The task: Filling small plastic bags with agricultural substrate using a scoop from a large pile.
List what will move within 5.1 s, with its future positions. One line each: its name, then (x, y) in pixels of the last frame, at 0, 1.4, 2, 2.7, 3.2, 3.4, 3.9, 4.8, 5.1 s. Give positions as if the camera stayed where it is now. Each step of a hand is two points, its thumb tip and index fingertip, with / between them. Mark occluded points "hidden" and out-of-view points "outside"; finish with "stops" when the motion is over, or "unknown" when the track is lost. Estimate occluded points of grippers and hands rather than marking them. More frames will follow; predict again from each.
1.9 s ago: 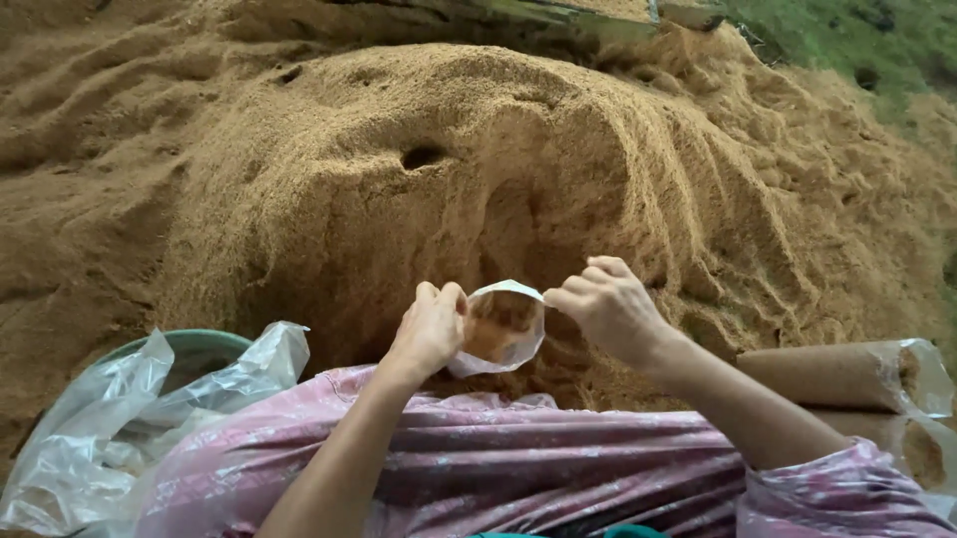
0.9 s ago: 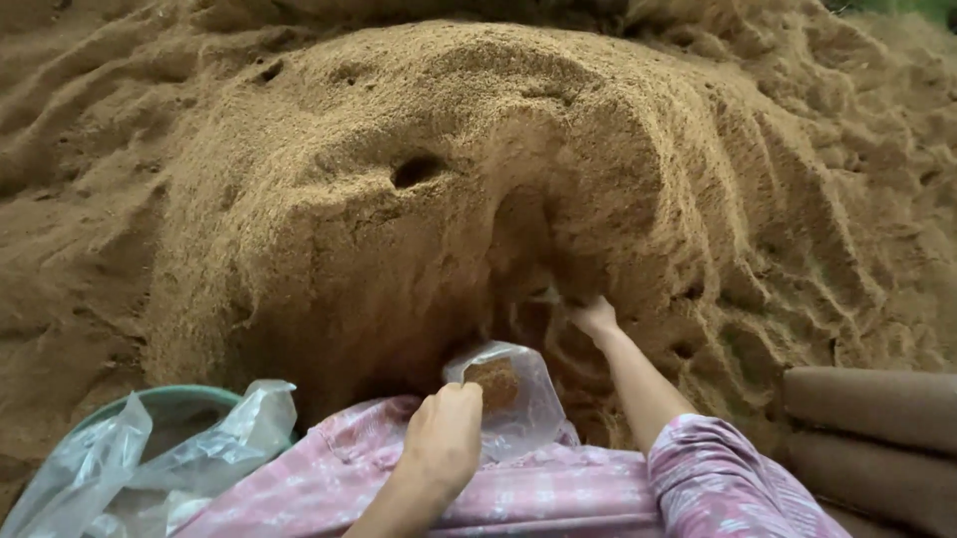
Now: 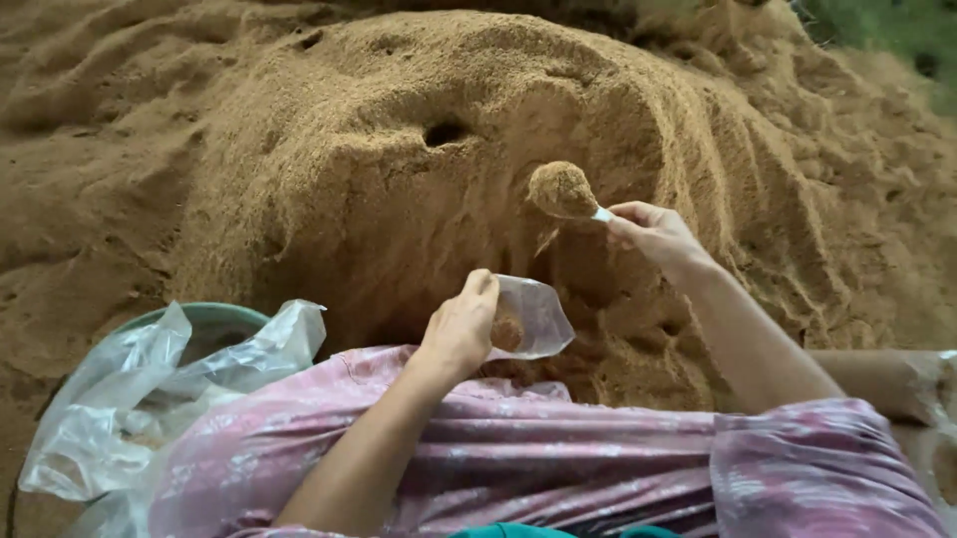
small clear plastic bag of substrate: (526, 318) (523, 323) (516, 326) (528, 338) (529, 335) (528, 330) (523, 331) (526, 332) (522, 323)
white plastic scoop: (573, 197) (538, 247) (533, 240) (611, 343) (584, 307) (566, 282) (560, 250) (544, 298) (533, 282)
right hand: (610, 223)/(609, 215) (547, 323)/(543, 288) (558, 321)/(538, 281) (627, 349)/(630, 337) (596, 315)/(592, 324) (574, 288)/(579, 283) (567, 250)/(559, 253) (589, 311)/(578, 301) (586, 297)/(578, 295)

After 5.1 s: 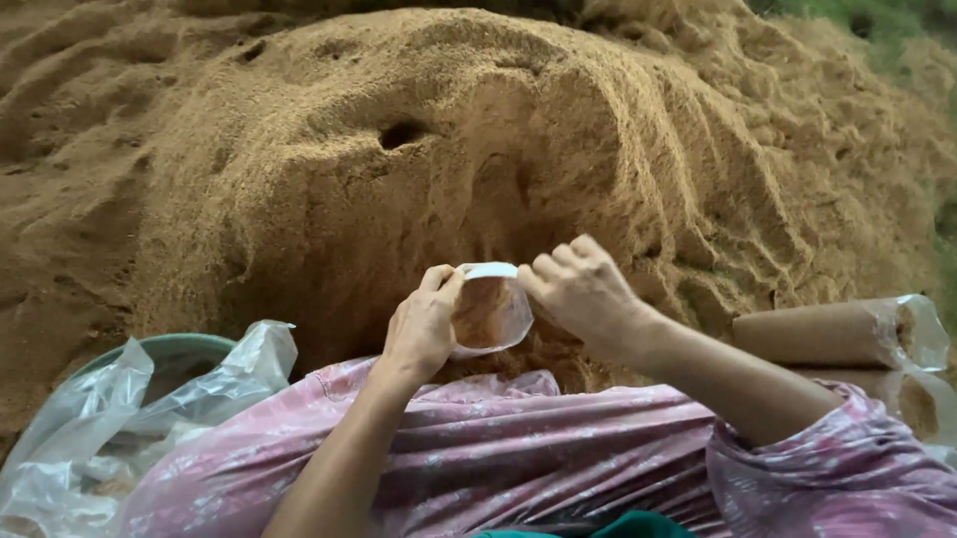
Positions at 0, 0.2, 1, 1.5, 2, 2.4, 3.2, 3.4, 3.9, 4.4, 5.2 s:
white plastic scoop: (495, 272) (526, 252) (536, 284) (528, 220) (529, 179) (525, 239) (477, 295) (476, 301) hidden hidden hidden
left hand: (436, 323)/(462, 273) (434, 326)/(458, 276) (444, 341)/(467, 289) (445, 331)/(463, 287) (443, 314)/(464, 277) (445, 304)/(466, 269) (453, 300)/(465, 268) (457, 304)/(471, 266) (472, 310)/(441, 282) (452, 309)/(450, 318) (458, 304)/(456, 319)
right hand: (549, 282)/(541, 280) (585, 242)/(567, 248) (545, 283)/(546, 284) (542, 224)/(544, 216) (557, 197)/(558, 195) (570, 245)/(564, 242) (513, 287)/(507, 286) (500, 305)/(501, 302) (485, 314)/(480, 309) (491, 311)/(489, 311) (469, 309)/(474, 308)

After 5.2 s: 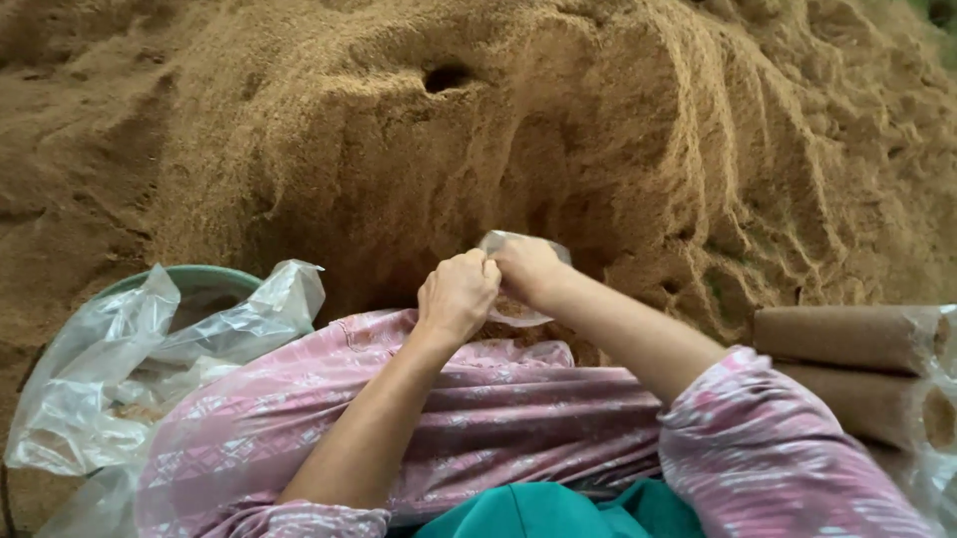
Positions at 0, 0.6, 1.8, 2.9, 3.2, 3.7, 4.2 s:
small clear plastic bag of substrate: (519, 290) (498, 273) (522, 311) (525, 311) (534, 301) (533, 304) (577, 289)
white plastic scoop: hidden hidden (516, 278) (513, 291) (608, 220) (559, 235) (606, 183)
left hand: (490, 264)/(483, 281) (484, 287)/(474, 305) (511, 265)/(505, 262) (520, 254)/(514, 251) (514, 253)/(516, 243) (505, 272)/(534, 260) (541, 289)/(554, 259)
right hand: (494, 274)/(499, 274) (520, 280)/(524, 292) (552, 287)/(543, 278) (542, 280)/(539, 280) (670, 243)/(652, 241) (553, 295)/(574, 229) (624, 249)/(645, 164)

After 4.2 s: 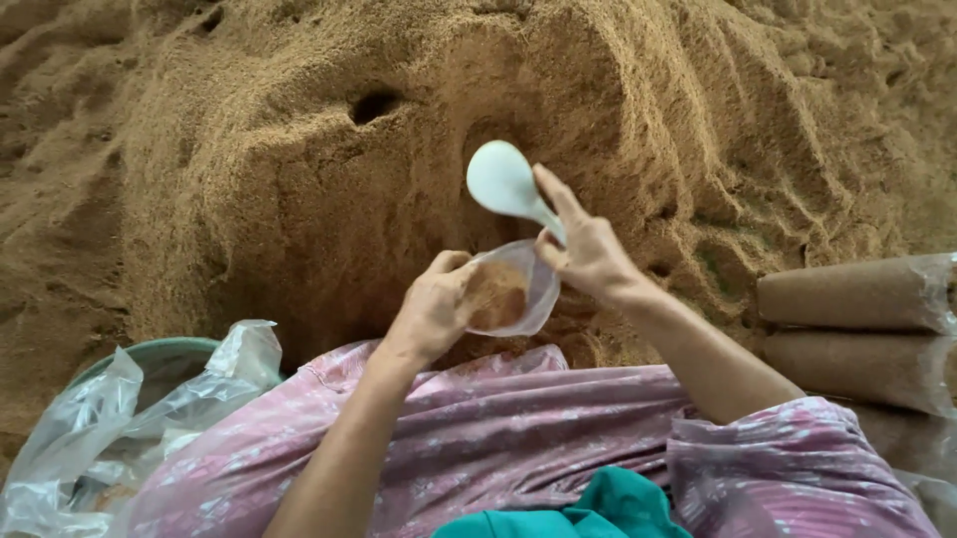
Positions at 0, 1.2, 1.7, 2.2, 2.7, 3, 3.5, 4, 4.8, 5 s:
small clear plastic bag of substrate: (508, 291) (520, 266) (518, 267) (504, 267) (447, 253) (438, 217) (448, 224) (453, 250) (467, 295) (463, 290)
white plastic scoop: (510, 185) (511, 243) (509, 257) (564, 205) (447, 329) (486, 298) (455, 313) (542, 272) (481, 246) (478, 216)
left hand: (476, 298)/(485, 266) (492, 272)/(504, 228) (488, 271)/(499, 224) (463, 290)/(469, 230) (398, 287)/(395, 212) (391, 256)/(378, 190) (414, 252)/(398, 187) (417, 277)/(401, 217) (432, 301)/(426, 244) (422, 309)/(418, 248)
right hand: (544, 244)/(541, 160) (530, 255)/(530, 253) (530, 265)/(527, 256) (593, 227)/(587, 213) (477, 332)/(466, 321) (514, 303)/(501, 292) (468, 308)/(471, 315) (562, 289)/(559, 270) (491, 297)/(499, 256) (495, 263)/(490, 234)

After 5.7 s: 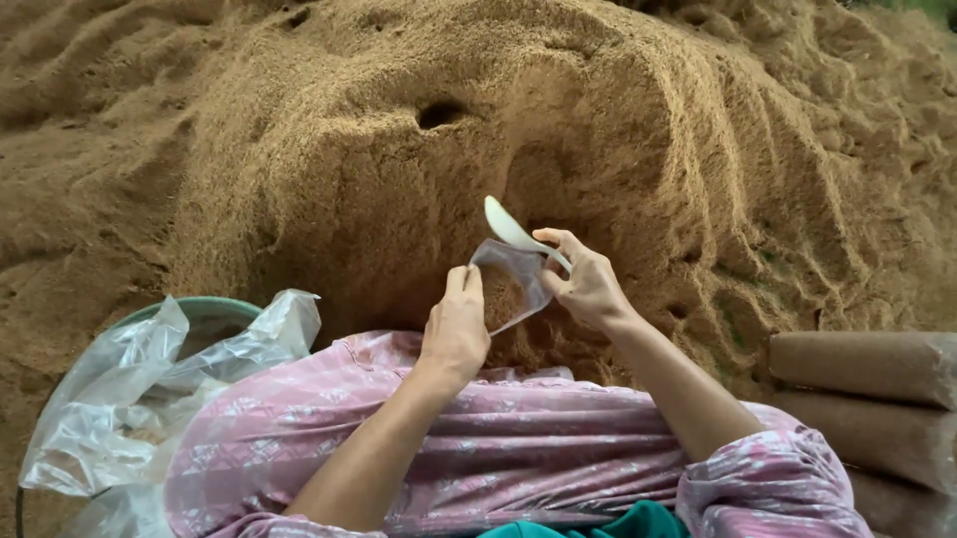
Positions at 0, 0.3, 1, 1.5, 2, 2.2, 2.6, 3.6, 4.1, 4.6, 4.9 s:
small clear plastic bag of substrate: (508, 287) (511, 287) (515, 300) (517, 298) (518, 305) (516, 304) (514, 306) (516, 307) (523, 303) (520, 279) (521, 281)
white plastic scoop: (516, 230) (515, 227) (600, 305) (579, 258) (571, 226) (565, 196) (566, 212) (521, 315) (547, 277) (565, 290) (555, 280)
left hand: (466, 325)/(470, 269) (470, 321)/(471, 271) (488, 315)/(487, 277) (486, 310)/(487, 285) (489, 313)/(489, 282) (486, 313)/(488, 276) (474, 305)/(484, 271) (473, 309)/(496, 273) (476, 307)/(498, 269) (487, 300)/(504, 265) (487, 304)/(504, 271)
right hand: (540, 275)/(532, 239) (546, 264)/(540, 227) (619, 313)/(618, 304) (575, 263)/(582, 258) (578, 235)/(581, 219) (586, 229)/(587, 212) (595, 241)/(593, 224) (558, 310)/(556, 307) (597, 270)/(579, 269) (600, 294)/(585, 286) (572, 278)/(574, 275)

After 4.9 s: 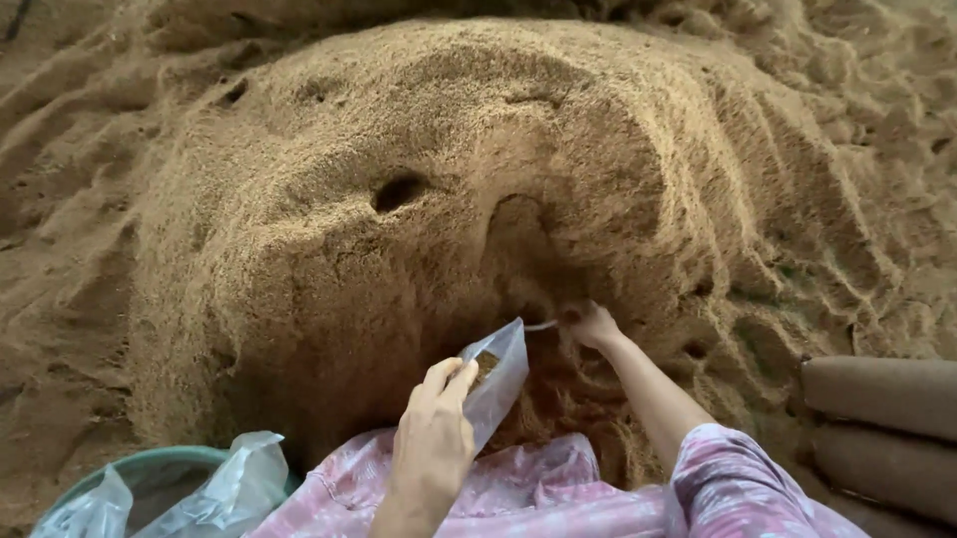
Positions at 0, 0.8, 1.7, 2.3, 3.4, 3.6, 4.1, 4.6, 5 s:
small clear plastic bag of substrate: (495, 380) (489, 373) (455, 381) (465, 400) (479, 400) (483, 399) (489, 391) (492, 398) (484, 391)
white plastic scoop: (544, 323) (541, 226) (500, 400) (486, 398) (598, 369) (585, 361) (540, 307) (533, 229) (541, 223)
left hand: (455, 417)/(472, 369) (448, 410)/(449, 357) (515, 420)/(518, 383) (503, 443)/(506, 417) (492, 467)/(496, 451) (495, 472)/(501, 452) (504, 462)/(511, 428) (495, 462)/(501, 449) (455, 396)/(451, 371)
right hand: (563, 320)/(565, 313) (568, 244)/(564, 235) (560, 398)/(549, 389) (554, 396)/(534, 385) (635, 376)/(624, 363) (623, 373)/(615, 358) (563, 320)/(565, 307) (566, 268)/(557, 244) (566, 253)/(562, 231)

